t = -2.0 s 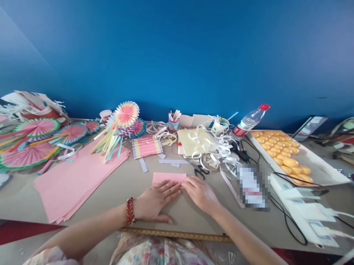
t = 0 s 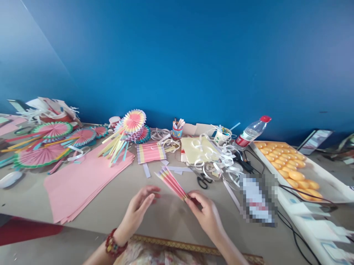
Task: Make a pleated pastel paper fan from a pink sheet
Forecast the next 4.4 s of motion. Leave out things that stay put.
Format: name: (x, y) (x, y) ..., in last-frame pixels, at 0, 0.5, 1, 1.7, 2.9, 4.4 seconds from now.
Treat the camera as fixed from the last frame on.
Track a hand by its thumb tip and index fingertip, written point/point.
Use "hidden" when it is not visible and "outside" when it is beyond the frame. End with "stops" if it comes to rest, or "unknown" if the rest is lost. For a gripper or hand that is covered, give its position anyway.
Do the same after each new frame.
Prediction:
pink pleated paper with pastel edge stripes: (173, 184) (179, 186) (178, 197) (176, 188) (172, 189) (172, 188)
left hand: (152, 195)/(159, 188) (172, 199)/(175, 203) (165, 194)/(170, 193) (162, 190)/(167, 187) (161, 184)/(161, 188) (160, 183)/(158, 185)
right hand: (189, 199)/(188, 201) (174, 213)/(174, 212) (188, 199)/(180, 193) (191, 196)/(185, 193) (186, 192)/(186, 195) (187, 191)/(186, 193)

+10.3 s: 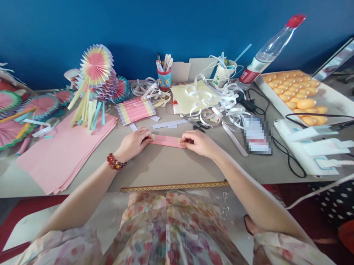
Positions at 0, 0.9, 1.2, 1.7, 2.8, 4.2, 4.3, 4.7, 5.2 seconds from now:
pink pleated paper with pastel edge stripes: (166, 141) (165, 141) (166, 141) (169, 139) (169, 141) (173, 133) (167, 136) (161, 130) (169, 143)
left hand: (152, 138)/(151, 141) (151, 138)/(151, 140) (150, 137)/(151, 141) (172, 161)/(176, 141) (161, 152)/(162, 133) (142, 138)/(148, 135) (162, 147)/(163, 136) (159, 140)/(164, 147) (159, 145)/(162, 147)
right hand: (182, 144)/(184, 147) (185, 148)/(175, 147) (194, 153)/(178, 148) (192, 151)/(178, 148) (194, 149)/(182, 145) (186, 141)/(186, 142) (180, 144)/(179, 145) (170, 157)/(172, 142) (178, 141)/(171, 141)

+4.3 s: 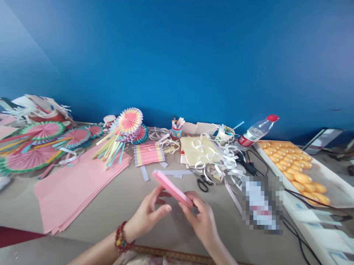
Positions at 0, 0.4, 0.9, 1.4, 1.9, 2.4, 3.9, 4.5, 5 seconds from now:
pink pleated paper with pastel edge stripes: (173, 189) (169, 183) (174, 198) stops
left hand: (168, 205)/(169, 189) (166, 194)/(169, 201) (164, 197)/(166, 199) (161, 200)/(165, 198) (160, 196)/(161, 197) (160, 190)/(160, 196) stops
right hand: (184, 202)/(183, 202) (174, 216)/(178, 199) (183, 200)/(177, 197) (189, 205)/(185, 207) (189, 203)/(186, 206) (187, 198)/(188, 201) (184, 198)/(188, 201) (185, 198)/(188, 202) (190, 199)/(190, 202)

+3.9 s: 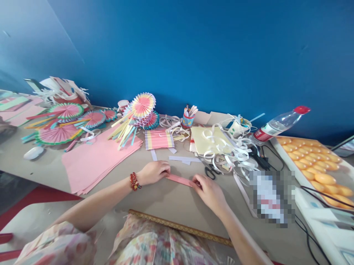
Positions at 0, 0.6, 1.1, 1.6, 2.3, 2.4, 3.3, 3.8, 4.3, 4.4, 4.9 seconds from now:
left hand: (169, 173)/(167, 176) (170, 174)/(167, 177) (169, 172)/(169, 177) (170, 173)/(168, 176) (170, 172)/(168, 176) (170, 172)/(168, 177) (169, 188)/(183, 182) (164, 196)/(176, 179) (170, 176)/(170, 176) (170, 176)/(173, 174) (169, 175)/(170, 178)
right hand: (192, 182)/(195, 185) (192, 182)/(195, 186) (197, 184)/(196, 186) (198, 185)/(195, 185) (198, 185)/(195, 186) (197, 185)/(196, 187) (195, 188)/(187, 183) (206, 194)/(195, 188) (199, 186)/(197, 186) (200, 186)/(196, 184) (199, 185)/(195, 188)

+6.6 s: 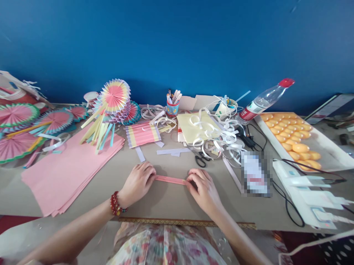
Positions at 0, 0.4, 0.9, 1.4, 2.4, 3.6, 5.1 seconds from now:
left hand: (155, 174)/(154, 177) (156, 174)/(153, 177) (155, 174)/(153, 176) (153, 174)/(156, 162) (153, 174)/(159, 164) (164, 212)/(168, 176) (155, 206)/(159, 176)
right hand: (189, 181)/(189, 184) (189, 180)/(190, 184) (189, 180)/(189, 184) (189, 180)/(190, 184) (187, 183)/(173, 181) (182, 185)/(170, 180) (193, 193)/(186, 181)

